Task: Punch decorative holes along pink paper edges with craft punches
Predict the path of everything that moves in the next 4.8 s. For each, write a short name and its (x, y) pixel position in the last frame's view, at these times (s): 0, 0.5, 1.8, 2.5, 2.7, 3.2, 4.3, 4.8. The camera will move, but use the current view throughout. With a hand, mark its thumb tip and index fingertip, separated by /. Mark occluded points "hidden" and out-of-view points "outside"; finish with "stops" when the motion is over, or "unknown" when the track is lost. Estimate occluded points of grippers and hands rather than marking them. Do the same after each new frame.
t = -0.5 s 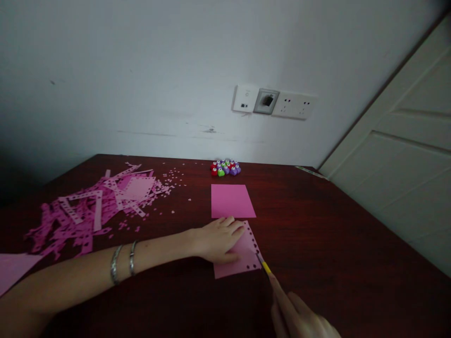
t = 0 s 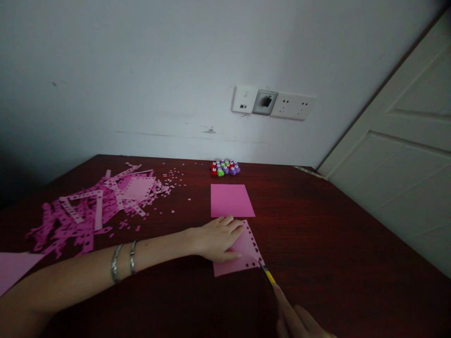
light pink paper sheet: (238, 252) (236, 265) (240, 259) stops
yellow utility knife: hidden hidden (254, 237) (253, 238) (253, 240) (256, 249) hidden hidden
left hand: (241, 258)/(246, 227) (236, 247)/(239, 239) (238, 260)/(242, 232) (240, 262)/(244, 229) (239, 262)/(243, 229) (239, 260)/(245, 228) (240, 264)/(245, 228) (240, 264)/(246, 227)

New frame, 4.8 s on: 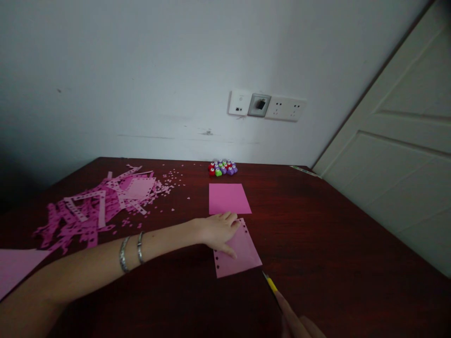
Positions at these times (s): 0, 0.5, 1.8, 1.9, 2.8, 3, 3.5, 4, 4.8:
light pink paper sheet: (237, 251) (234, 248) (234, 247) (235, 249) (198, 209) (200, 209) (202, 202) (210, 197) (207, 210)
yellow utility knife: hidden (297, 225) (141, 201) hidden hidden hidden hidden hidden (135, 187)
left hand: (237, 257)/(243, 223) (259, 213)/(262, 207) (156, 191)/(154, 187) unknown

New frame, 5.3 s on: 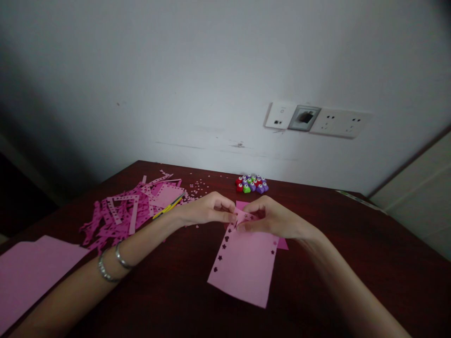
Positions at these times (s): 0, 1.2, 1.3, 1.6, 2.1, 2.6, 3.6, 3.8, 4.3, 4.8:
light pink paper sheet: (245, 260) (242, 261) (241, 261) (249, 258) (244, 243) (251, 242) (249, 193) (251, 192) (253, 191) (245, 176)
left hand: (239, 222)/(233, 226) (241, 220)/(236, 224) (242, 220)/(236, 225) (241, 213)/(237, 220) (240, 216)/(233, 222) (236, 218)/(235, 221) (232, 195)/(228, 200) (233, 195)/(229, 200) (234, 194)/(231, 200) (227, 183)/(228, 187)
right hand: (240, 229)/(243, 234) (238, 233)/(241, 241) (239, 234)/(240, 241) (238, 226)/(241, 235) (242, 227)/(237, 219) (247, 224)/(242, 218) (252, 199)/(249, 190) (254, 198)/(251, 189) (255, 196)/(253, 189) (255, 198)/(246, 184)

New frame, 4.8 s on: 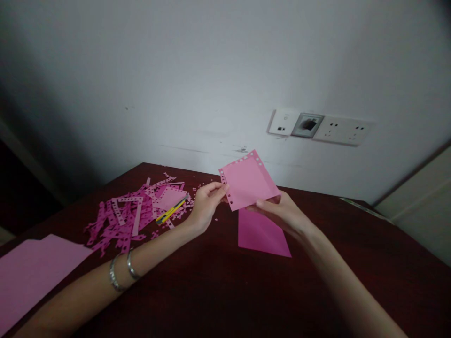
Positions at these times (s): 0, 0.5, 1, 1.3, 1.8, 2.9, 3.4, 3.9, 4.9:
light pink paper sheet: (249, 181) (254, 183) (253, 188) (261, 181) (256, 183) (256, 179) (259, 191) (241, 232) (239, 254)
left hand: (231, 188)/(231, 192) (245, 206)/(245, 211) (245, 213)/(244, 216) (246, 210)/(244, 213) (248, 214)/(247, 219) (245, 219)/(243, 224) (208, 223)/(207, 223) (211, 192)/(213, 193) (251, 221)/(246, 230)
right hand: (259, 203)/(250, 189) (250, 198)/(253, 180) (250, 204)/(252, 186) (254, 198)/(256, 178) (250, 198)/(251, 188) (244, 209)/(242, 213) (261, 214)/(264, 222) (268, 253)/(264, 253) (245, 238)/(240, 244)

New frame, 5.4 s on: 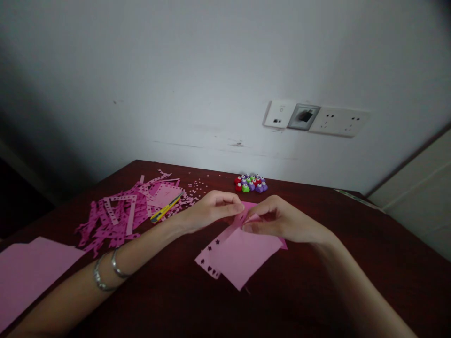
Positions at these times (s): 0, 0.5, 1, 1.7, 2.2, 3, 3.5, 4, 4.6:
light pink paper sheet: (244, 253) (241, 240) (252, 231) (268, 243) (263, 237) (267, 246) (267, 223) (262, 185) (258, 217)
punched pink paper strip: hidden hidden hidden (229, 231) (224, 229) (222, 239) (169, 214) (174, 212) hidden
left hand: (246, 208)/(240, 218) (246, 219)/(239, 226) (241, 208)/(238, 212) (236, 213)/(230, 219) (232, 224)/(224, 229) (226, 229)/(221, 232) (157, 194)/(155, 193) unknown
right hand: (246, 232)/(245, 238) (242, 232)/(240, 232) (249, 222)/(243, 223) (259, 236)/(254, 232) (257, 229)/(252, 223) (265, 244)/(252, 230) (261, 209)/(260, 212) (271, 187)/(274, 187) (267, 221)/(268, 208)

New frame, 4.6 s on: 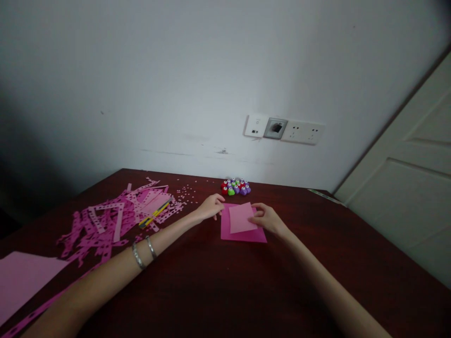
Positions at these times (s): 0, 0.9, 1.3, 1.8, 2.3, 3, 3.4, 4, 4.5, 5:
left hand: (224, 208)/(225, 202) (228, 213)/(222, 206) (229, 213)/(222, 207) (212, 197)/(211, 189) (213, 197)/(213, 195) (213, 197)/(214, 195) (213, 197)/(214, 194) (216, 196)/(214, 193) (228, 193)/(221, 192) (225, 191)/(221, 191)
right hand: (249, 219)/(250, 208) (262, 218)/(265, 207) (262, 218)/(265, 207) (269, 213)/(266, 205) stops

